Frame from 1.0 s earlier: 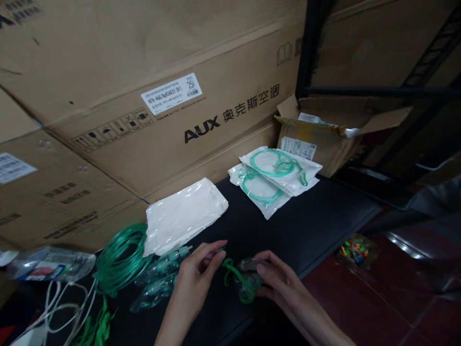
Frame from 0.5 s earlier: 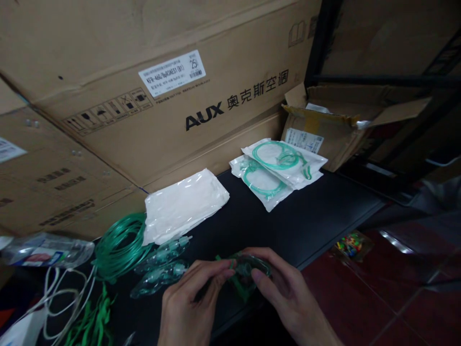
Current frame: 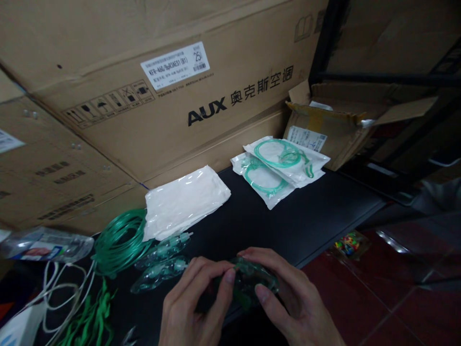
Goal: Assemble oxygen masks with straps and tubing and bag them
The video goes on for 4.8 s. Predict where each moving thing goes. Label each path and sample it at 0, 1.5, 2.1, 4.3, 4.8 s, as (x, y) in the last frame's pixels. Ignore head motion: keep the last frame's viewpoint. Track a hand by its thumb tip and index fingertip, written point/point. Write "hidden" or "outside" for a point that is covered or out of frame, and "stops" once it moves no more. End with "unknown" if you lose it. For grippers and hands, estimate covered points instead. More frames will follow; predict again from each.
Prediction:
clear oxygen mask with green strap: (251, 278) (244, 295) (240, 289) hidden (248, 242)
left hand: (231, 275)/(236, 275) (237, 294)/(234, 276) (243, 304)/(238, 279) (127, 247)/(128, 238) (117, 240)/(119, 239)
right hand: (254, 285)/(243, 262) (255, 301)/(243, 282) (246, 290)/(237, 294) unknown

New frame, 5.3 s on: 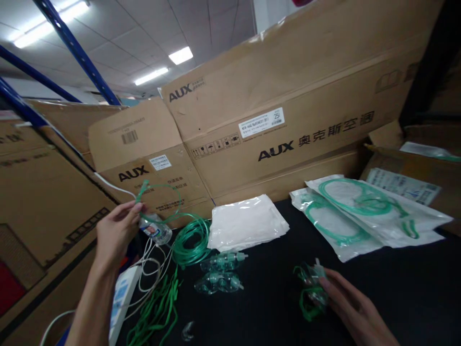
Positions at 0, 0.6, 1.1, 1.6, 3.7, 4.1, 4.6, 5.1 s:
clear oxygen mask with green strap: (313, 286) (336, 286) (402, 329) outside hidden hidden hidden (319, 294)
coiled green oxygen tubing: (173, 213) (199, 191) (287, 286) (284, 295) (292, 291) (291, 293) (292, 289) (294, 294)
left hand: (143, 205)/(140, 203) (122, 145)/(118, 146) (312, 339)/(307, 316) (313, 339)/(309, 333) (291, 268)/(303, 267) (292, 269)/(305, 269) (295, 274)/(305, 271) (299, 277)/(303, 274)
right hand: (322, 279)/(311, 268) (352, 282)/(336, 275) (426, 330)/(398, 307) (385, 334)/(366, 318) unknown

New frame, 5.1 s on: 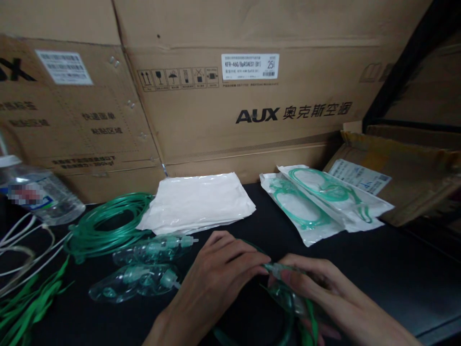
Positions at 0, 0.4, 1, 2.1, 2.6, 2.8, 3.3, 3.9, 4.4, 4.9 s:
clear oxygen mask with green strap: (294, 291) (293, 289) (295, 276) (282, 275) (279, 273) (280, 273) (294, 270) (338, 265) outside outside
coiled green oxygen tubing: (256, 293) (253, 299) (253, 305) (245, 301) (245, 300) (245, 300) (241, 305) (253, 295) (255, 295) (251, 303)
left hand: (266, 267)/(271, 262) (267, 269)/(270, 265) (263, 263)/(269, 265) (263, 262)/(267, 256) (254, 252)/(261, 255) (250, 252)/(259, 258) (254, 246)/(253, 230) outside/(247, 327) outside outside
right hand: (280, 265)/(274, 287) (276, 275)/(271, 263) (287, 285)/(270, 254) (270, 262)/(266, 267) (262, 260)/(257, 266) (264, 264)/(263, 275) (283, 272)/(267, 253) (318, 253)/(319, 247) (372, 307)/(329, 317) (347, 324)/(315, 297)

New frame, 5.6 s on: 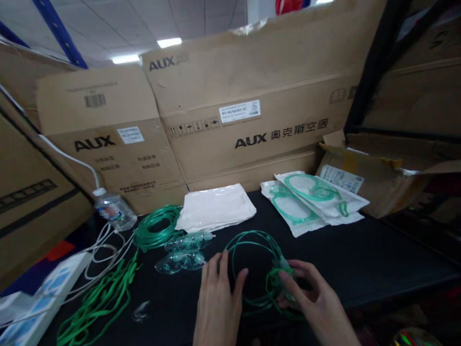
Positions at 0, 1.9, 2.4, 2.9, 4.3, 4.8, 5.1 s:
clear oxygen mask with green strap: (288, 284) hidden hidden hidden outside outside outside
coiled green oxygen tubing: (254, 269) (273, 271) hidden hidden (382, 342) outside outside
white and clear packaging bag: (216, 207) (216, 207) (218, 209) (218, 206) (271, 273) (266, 265) (268, 266)
left hand: (237, 270)/(227, 253) (246, 254)/(246, 267) (191, 214)/(181, 216) (186, 206)/(186, 213) outside/(287, 313) outside/(289, 302) (274, 314)/(286, 302)

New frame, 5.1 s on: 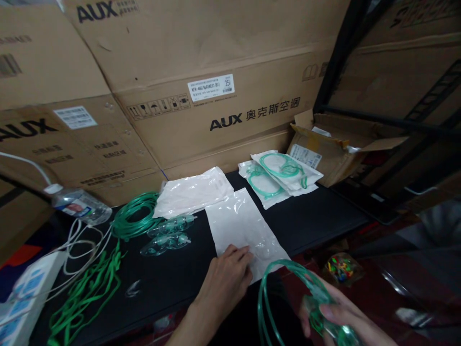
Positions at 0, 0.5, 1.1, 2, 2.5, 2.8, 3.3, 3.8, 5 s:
clear oxygen mask with green strap: (326, 315) (318, 313) (301, 286) (280, 272) (283, 270) (281, 267) (278, 263) (281, 260) (274, 250)
coiled green oxygen tubing: (293, 303) (281, 302) (276, 284) (266, 273) (269, 282) (263, 270) (261, 259) (262, 259) (265, 267)
white and clear packaging bag: (243, 235) (240, 233) (243, 231) (246, 230) (241, 231) (246, 230) (251, 224) (253, 225) (245, 232)
left hand: (246, 270)/(256, 260) (243, 256)/(250, 254) (257, 258)/(261, 260) (261, 265)/(269, 262) (260, 262)/(268, 258) (271, 268)/(279, 265) (268, 262)/(274, 258) (280, 279)/(281, 271) (260, 261)/(263, 262)
right hand: (314, 300)/(290, 278) (293, 284)/(286, 264) (282, 266)/(282, 266) (265, 264)/(265, 254) (282, 270)/(281, 255) (271, 267)/(272, 258) (287, 268)/(280, 261) (282, 269)/(278, 262) (301, 287)/(291, 272)

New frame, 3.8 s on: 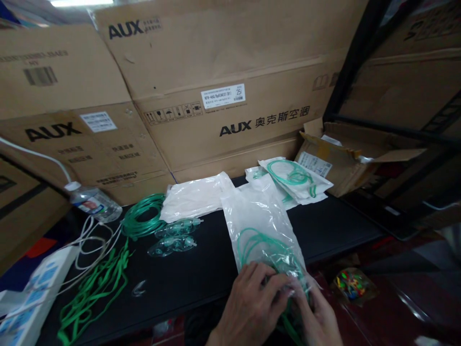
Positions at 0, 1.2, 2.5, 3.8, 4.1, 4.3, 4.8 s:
clear oxygen mask with green strap: (288, 270) (281, 259) (283, 262) (277, 251) (273, 245) (265, 246) (266, 248)
coiled green oxygen tubing: (268, 267) (272, 276) (266, 269) (263, 250) (260, 242) (252, 246) (257, 247)
white and clear packaging bag: (261, 232) (252, 238) (247, 234) (267, 242) (264, 236) (255, 241) (260, 242)
left hand: (287, 290)/(289, 282) (267, 270)/(270, 271) (273, 256)/(281, 247) (295, 284)/(303, 284) (294, 291)/(302, 289) (278, 265)/(283, 266) (286, 272)/(291, 272)
right hand: (290, 280)/(284, 272) (310, 300)/(299, 284) (291, 272)/(288, 260) (292, 274)/(286, 257) (282, 273)/(273, 260) (286, 268)/(273, 258) (286, 289)/(273, 276)

